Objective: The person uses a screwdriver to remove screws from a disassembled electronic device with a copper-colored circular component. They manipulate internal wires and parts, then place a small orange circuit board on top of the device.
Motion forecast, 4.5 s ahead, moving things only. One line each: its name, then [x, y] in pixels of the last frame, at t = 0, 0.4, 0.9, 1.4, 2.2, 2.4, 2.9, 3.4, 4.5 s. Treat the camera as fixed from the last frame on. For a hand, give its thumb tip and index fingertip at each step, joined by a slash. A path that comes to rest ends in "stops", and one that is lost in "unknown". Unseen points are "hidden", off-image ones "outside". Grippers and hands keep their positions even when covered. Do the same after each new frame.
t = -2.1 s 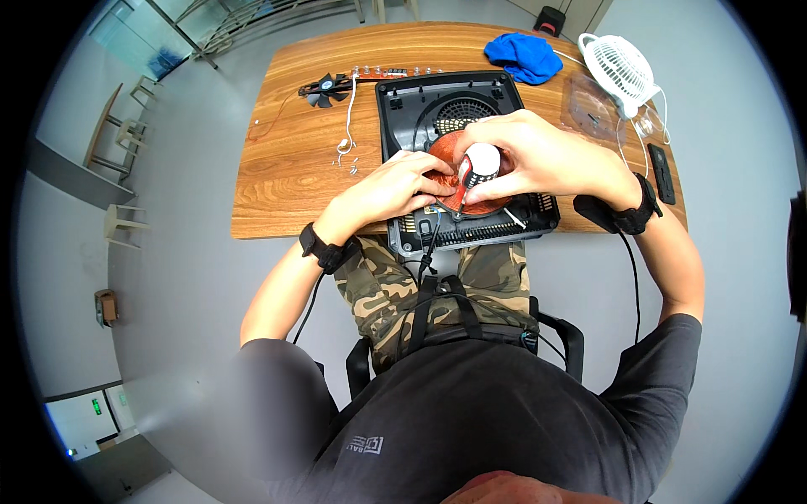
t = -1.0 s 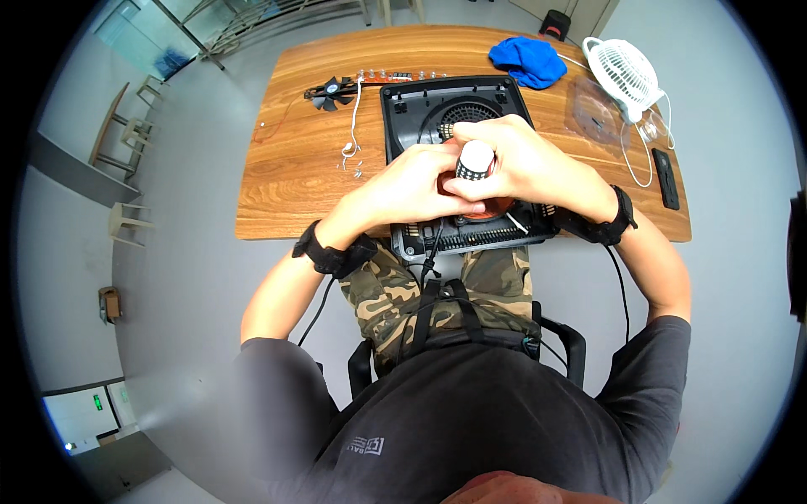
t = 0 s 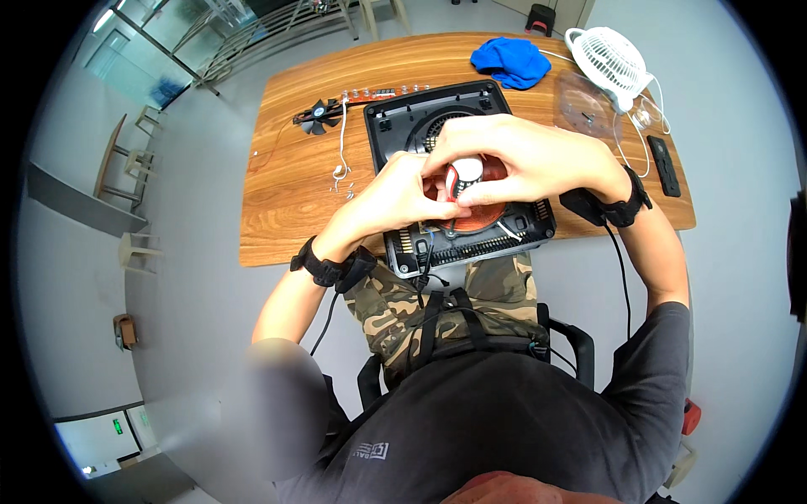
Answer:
red, white and black screwdriver: [463, 178] [451, 186] [448, 186] [439, 187] [445, 186] [442, 189] [444, 186] [435, 190] [451, 189]
left hand: [462, 214]/[444, 198] [465, 221]/[460, 183] [441, 222]/[447, 195] [440, 219]/[441, 190] [434, 221]/[447, 184] [461, 219]/[459, 190] [445, 226]/[452, 197] [438, 222]/[443, 180] [452, 221]/[445, 197]
right hand: [464, 204]/[433, 172] [449, 216]/[435, 181] [450, 217]/[423, 183] [436, 211]/[425, 178] [449, 211]/[430, 181] [438, 221]/[435, 179] [449, 218]/[433, 184] [441, 223]/[421, 189] [438, 216]/[436, 188]

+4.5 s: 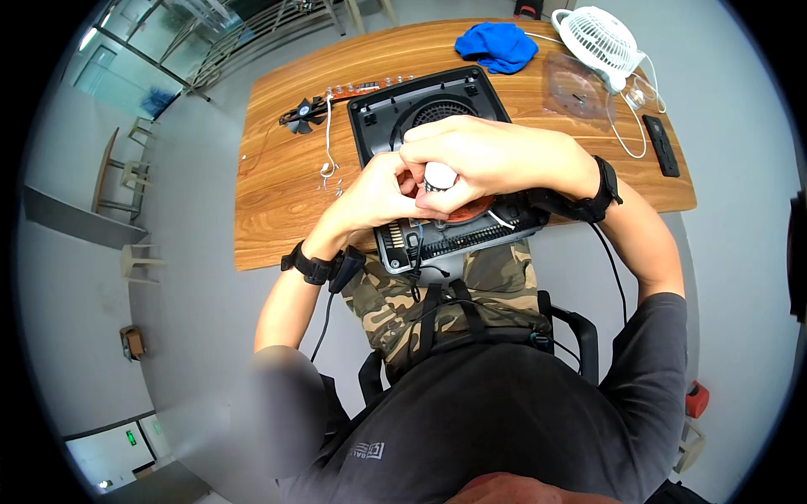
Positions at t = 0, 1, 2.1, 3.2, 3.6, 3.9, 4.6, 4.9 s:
red, white and black screwdriver: [438, 180] [450, 191] [460, 160] [535, 77] [551, 59] [558, 59] [542, 76] [544, 76]
left hand: [441, 213]/[433, 188] [345, 154]/[346, 152] [341, 183]/[338, 181] [469, 133]/[468, 127] [480, 123]/[486, 103] [482, 121]/[490, 99] [482, 129]/[488, 106] [458, 148]/[462, 130]
right hand: [424, 209]/[420, 180] [450, 227]/[439, 191] [463, 187]/[452, 151] [529, 76]/[525, 64] [542, 57]/[538, 55] [555, 50]/[550, 49] [537, 72]/[530, 64] [537, 75]/[541, 73]

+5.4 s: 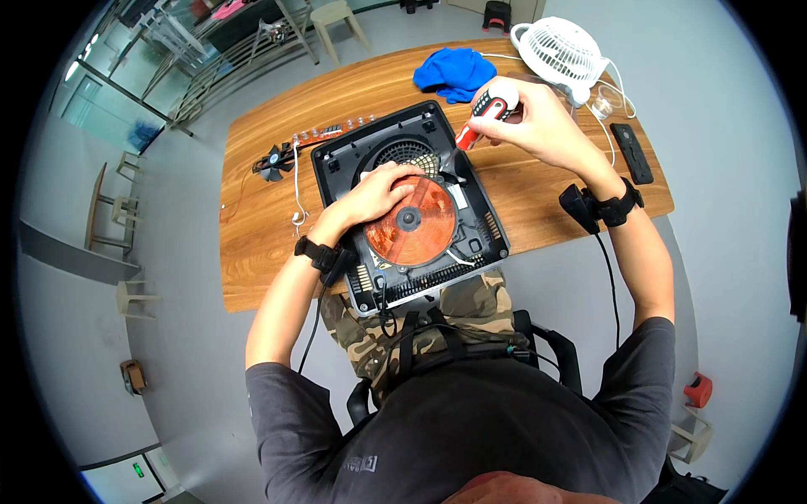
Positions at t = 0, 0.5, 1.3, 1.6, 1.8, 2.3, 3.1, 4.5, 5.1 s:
red, white and black screwdriver: [483, 120] [467, 126] [450, 130] [450, 130] [450, 131] [445, 134] [443, 132] [451, 119] [436, 126]
left hand: [412, 190]/[421, 173] [413, 192]/[423, 175] [414, 190]/[424, 174] [416, 190]/[424, 174] [415, 189]/[424, 174] [414, 189]/[423, 174] [414, 190]/[423, 173] [456, 145]/[447, 128] [448, 155]/[431, 145]
right hand: [472, 124]/[478, 117] [455, 141]/[465, 126] [436, 148]/[451, 132] [435, 148]/[450, 132] [435, 150]/[450, 132] [433, 154]/[445, 133] [430, 154]/[443, 132] [436, 117]/[463, 98] [437, 133]/[440, 114]

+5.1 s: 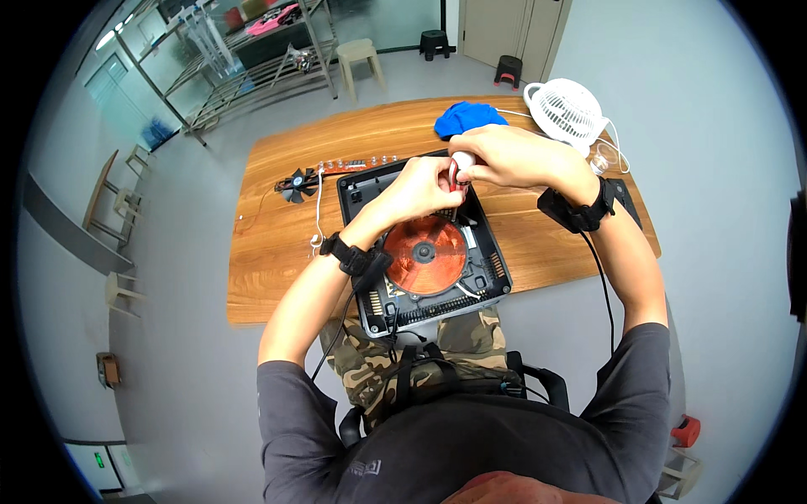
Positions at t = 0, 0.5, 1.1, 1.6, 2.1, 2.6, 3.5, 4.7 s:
left hand: [466, 198]/[452, 188] [470, 192]/[465, 166] [470, 192]/[464, 175] [468, 189]/[462, 177] [468, 195]/[457, 186] [473, 203]/[467, 188] [462, 201]/[455, 191] [467, 198]/[455, 191]
right hand: [462, 177]/[465, 162] [465, 177]/[466, 160] [453, 165]/[477, 155] [447, 168]/[466, 151] [466, 185]/[471, 158] [458, 177]/[468, 154] [450, 184]/[474, 161] [457, 185]/[463, 160]

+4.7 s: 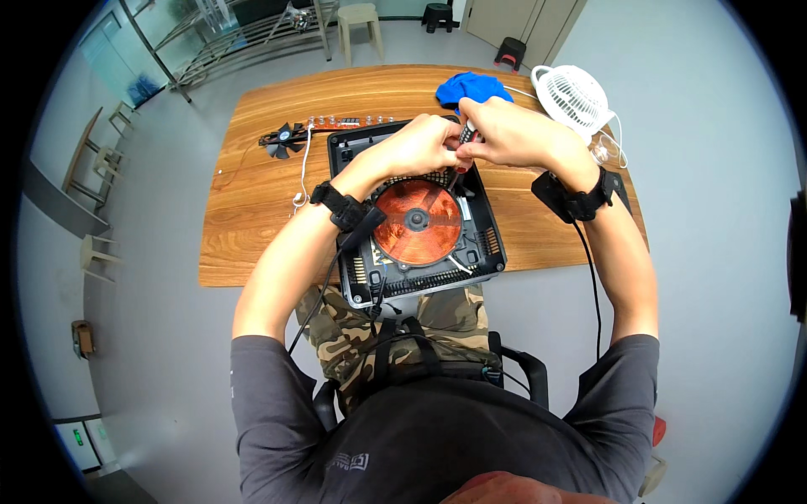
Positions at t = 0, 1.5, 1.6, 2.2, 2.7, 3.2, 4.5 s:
red, white and black screwdriver: [467, 142] [469, 149] [467, 147] [468, 145] [454, 123] [551, 166] [518, 213]
left hand: [471, 166]/[457, 158] [426, 191]/[429, 173] [419, 197]/[422, 178] [416, 190]/[420, 184] [411, 188]/[415, 183] [412, 185]/[422, 181] [405, 174]/[409, 170]
right hand: [463, 150]/[472, 126] [452, 154]/[486, 136] [451, 154]/[479, 134] [458, 147]/[471, 126] [441, 127]/[458, 107] [554, 176]/[555, 154] [515, 233]/[525, 204]

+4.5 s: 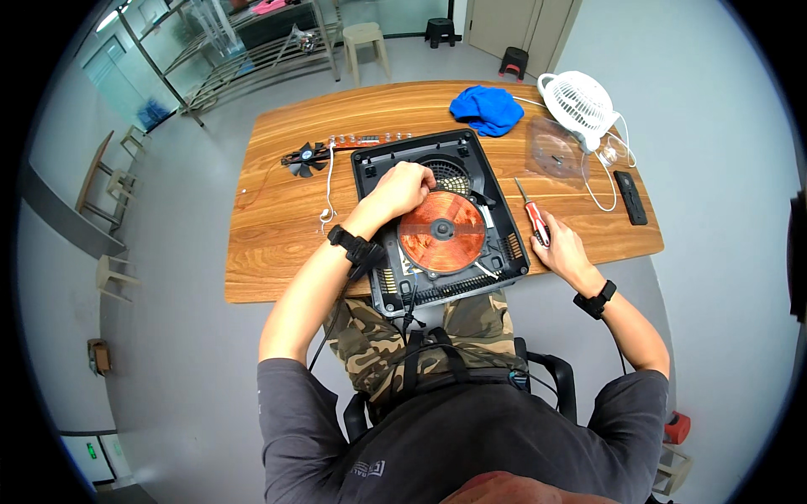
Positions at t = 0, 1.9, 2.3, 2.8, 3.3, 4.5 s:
small black cooling fan with wire: [306, 159] [305, 162] [294, 169] [269, 179] [396, 148] [441, 177]
left hand: [425, 188]/[428, 184] [299, 171]/[299, 159] [289, 177]/[287, 166] [259, 185]/[253, 179] [379, 159]/[377, 143] [423, 190]/[420, 173]
right hand: [533, 238]/[540, 210] [477, 211]/[496, 204] [473, 208]/[490, 201] [468, 208]/[483, 199] [471, 209]/[486, 200] [472, 171]/[468, 169]

